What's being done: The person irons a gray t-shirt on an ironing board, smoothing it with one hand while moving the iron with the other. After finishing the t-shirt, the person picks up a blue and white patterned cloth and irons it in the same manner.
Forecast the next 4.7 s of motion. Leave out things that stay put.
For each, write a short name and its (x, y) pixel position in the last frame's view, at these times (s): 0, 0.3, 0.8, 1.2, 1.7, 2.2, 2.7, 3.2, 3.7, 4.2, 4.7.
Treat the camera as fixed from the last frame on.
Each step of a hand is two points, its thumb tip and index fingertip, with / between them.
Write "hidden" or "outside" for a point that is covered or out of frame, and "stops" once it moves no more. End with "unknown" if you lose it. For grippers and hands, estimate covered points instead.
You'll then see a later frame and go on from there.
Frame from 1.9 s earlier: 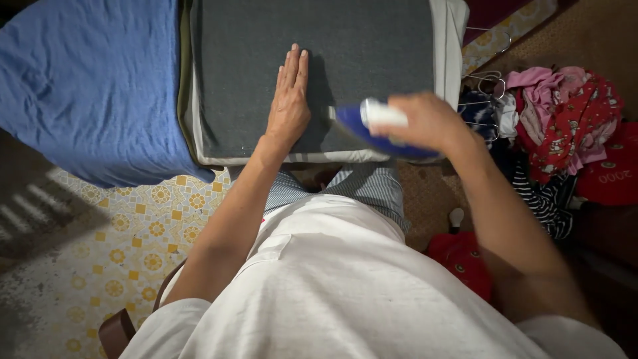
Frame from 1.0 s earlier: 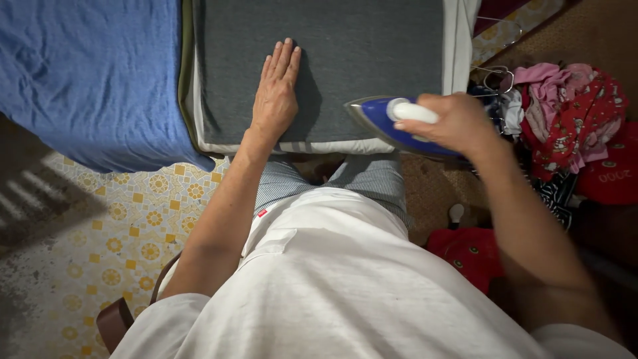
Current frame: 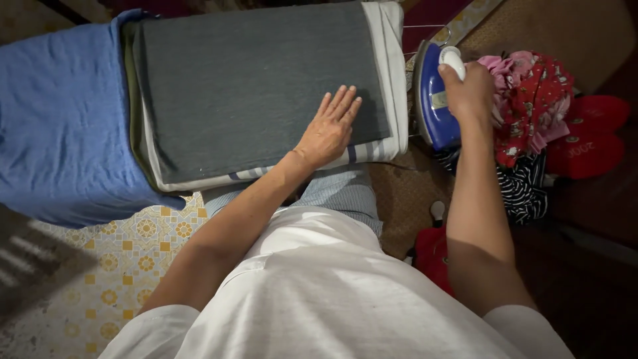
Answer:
blue and white iron: (439, 97) (426, 85) (422, 61) (444, 79) stops
gray t-shirt: (261, 90) (261, 90) (261, 90) (269, 91) (265, 89) outside (258, 103) (274, 95) (283, 93) (274, 87) (272, 88)
left hand: (346, 127)/(356, 98) (348, 132)/(356, 104) (332, 132)/(335, 101) (242, 134)/(225, 105) (181, 123)/(167, 119) unknown
right hand: (443, 67)/(452, 78) (431, 52)/(439, 67) (403, 74)/(424, 58) (363, 77)/(378, 60) (356, 60)/(372, 74) outside (363, 113)/(375, 125) (347, 29)/(354, 25) (356, 59)/(367, 38) (388, 150)/(387, 134) (419, 126)/(424, 117)

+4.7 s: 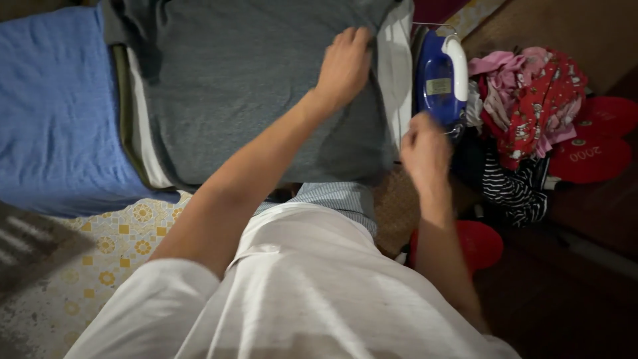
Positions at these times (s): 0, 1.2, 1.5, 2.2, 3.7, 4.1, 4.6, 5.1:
blue and white iron: (442, 82) (375, 139) (362, 53) (358, 119) (278, 159) (249, 102) (239, 134) (160, 110)
gray t-shirt: (259, 88) (258, 92) (258, 92) (258, 92) (258, 92) (258, 92) (254, 93) (239, 103)
left hand: (366, 57)/(364, 40) (304, 113)/(288, 67) (302, 113)/(285, 67) (298, 113)/(279, 67) (191, 134)/(174, 94) (188, 130)/(171, 99) (153, 108)/(123, 82) (123, 116)/(80, 94)
right hand: (411, 131)/(416, 122) (376, 131)/(389, 135) (361, 26)/(377, 28) (351, 102)/(368, 99) (270, 165)/(282, 145) (233, 94)/(255, 74) (223, 130)/(249, 111) (122, 100)/(156, 83)

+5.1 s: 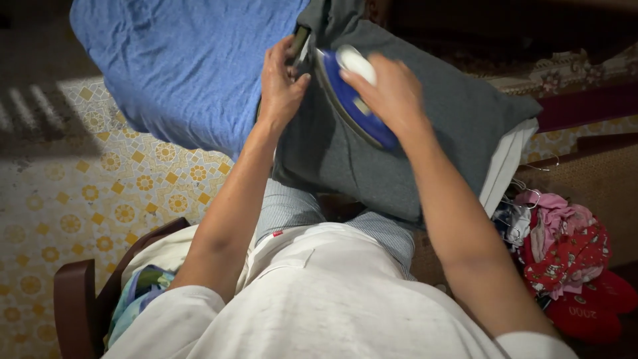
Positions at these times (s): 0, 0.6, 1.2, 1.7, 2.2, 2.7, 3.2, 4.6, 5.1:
blue and white iron: (355, 98) (389, 141) (311, 118) (353, 165) (353, 157) (448, 156) (438, 115) (516, 118) (505, 194)
left hand: (304, 77)/(291, 41) (277, 111)/(273, 114) (274, 127)/(265, 125) (262, 132)/(260, 127) (292, 130)/(290, 117) (360, 155)/(346, 111) (356, 152)/(341, 110) (434, 158)/(434, 114) (435, 159)/(435, 115)
right hand: (344, 75)/(369, 77) (381, 124)/(405, 127) (300, 94)/(325, 89) (345, 152)/(364, 144) (346, 143)/(373, 136) (443, 134)/(460, 141) (431, 92)/(454, 89) (524, 88)/(531, 97) (511, 174)/(518, 183)

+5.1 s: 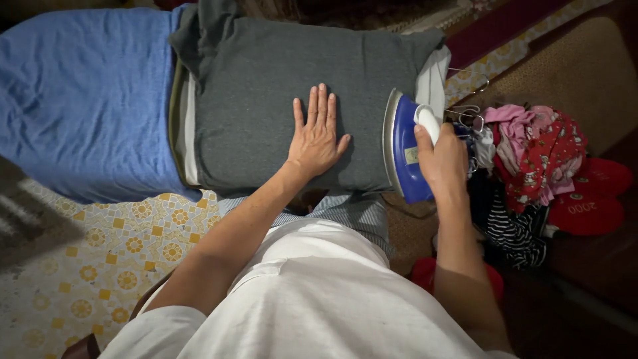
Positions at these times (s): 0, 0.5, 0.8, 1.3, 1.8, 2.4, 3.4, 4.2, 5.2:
blue and white iron: (411, 147) (405, 67) (422, 133) (474, 138) (465, 130) (467, 135) (467, 135) (471, 129) (417, 156)
gray t-shirt: (299, 108) (299, 108) (299, 108) (299, 108) (299, 108) (309, 110) (315, 126) (308, 118) (309, 122)
left hand: (348, 136)/(330, 94) (350, 135)/(332, 93) (349, 137)/(331, 94) (363, 149)/(360, 113) (358, 153)/(357, 118) (224, 119)/(193, 91) (217, 174)/(220, 169) (388, 80)/(397, 53) (350, 100)/(350, 66)
right hand: (418, 124)/(433, 128) (409, 32)/(424, 39) (430, 107)/(442, 111) (481, 109)/(485, 121) (462, 117)/(484, 113) (400, 111)/(406, 101) (405, 168)/(405, 164) (477, 125)/(495, 118) (417, 146)/(421, 151)

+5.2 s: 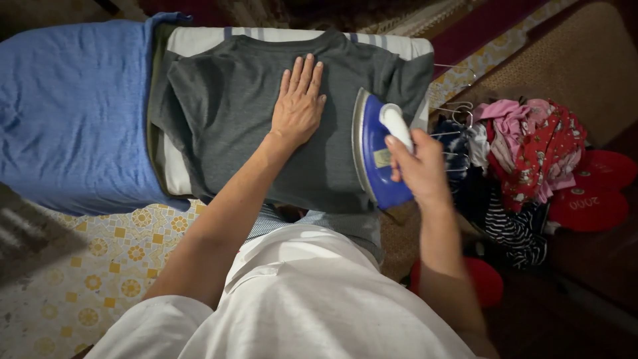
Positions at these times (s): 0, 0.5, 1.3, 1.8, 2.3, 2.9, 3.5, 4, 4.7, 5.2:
blue and white iron: (383, 150) (351, 60) (341, 61) (290, 158) (260, 134) (195, 120) (211, 155) (159, 103) (121, 143) (129, 136)
gray t-shirt: (289, 120) (289, 120) (289, 120) (289, 120) (289, 120) (299, 120) (291, 116) (269, 127) stops
left hand: (324, 96)/(320, 62) (312, 92)/(308, 61) (285, 128)/(276, 97) (252, 131)/(233, 101) (227, 122)/(213, 95) (174, 74)/(169, 62) (159, 111)/(148, 104) (130, 138)/(109, 104) (132, 152)/(89, 119) (133, 154)/(90, 124)
right hand: (389, 139)/(393, 144) (359, 25)/(362, 40) (354, 22)/(355, 37) (304, 137)/(315, 144) (272, 107)/(282, 113) (199, 86)/(214, 96) (226, 127)/(241, 132) (162, 67)/(177, 74) (133, 113)/(154, 118) (137, 112)/(162, 111)

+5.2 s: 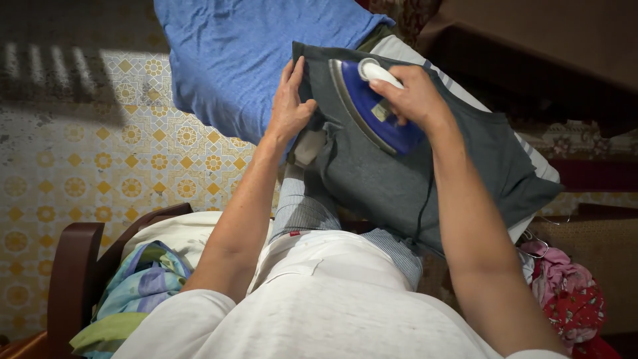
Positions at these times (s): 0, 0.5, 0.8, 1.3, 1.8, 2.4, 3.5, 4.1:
blue and white iron: (375, 106) (375, 96) (422, 145) (465, 209) (525, 190) (514, 253) (542, 278) (544, 263)
gray t-shirt: (414, 155) (414, 159) (417, 156) (417, 156) (417, 156) (421, 147) (400, 154) (408, 161)
left hand: (310, 103)/(298, 57) (311, 101)/(294, 57) (321, 109)/(319, 74) (393, 147)/(405, 117) (452, 175)/(464, 142) (516, 145)/(536, 115) (512, 160)/(525, 148) (501, 154)/(514, 133)
right hand: (370, 84)/(378, 94) (373, 70)/(379, 78) (423, 128)/(425, 133) (474, 196)/(476, 199) (555, 171)/(542, 184) (527, 242)/(517, 251) (560, 271)/(548, 278) (561, 252)/(551, 250)

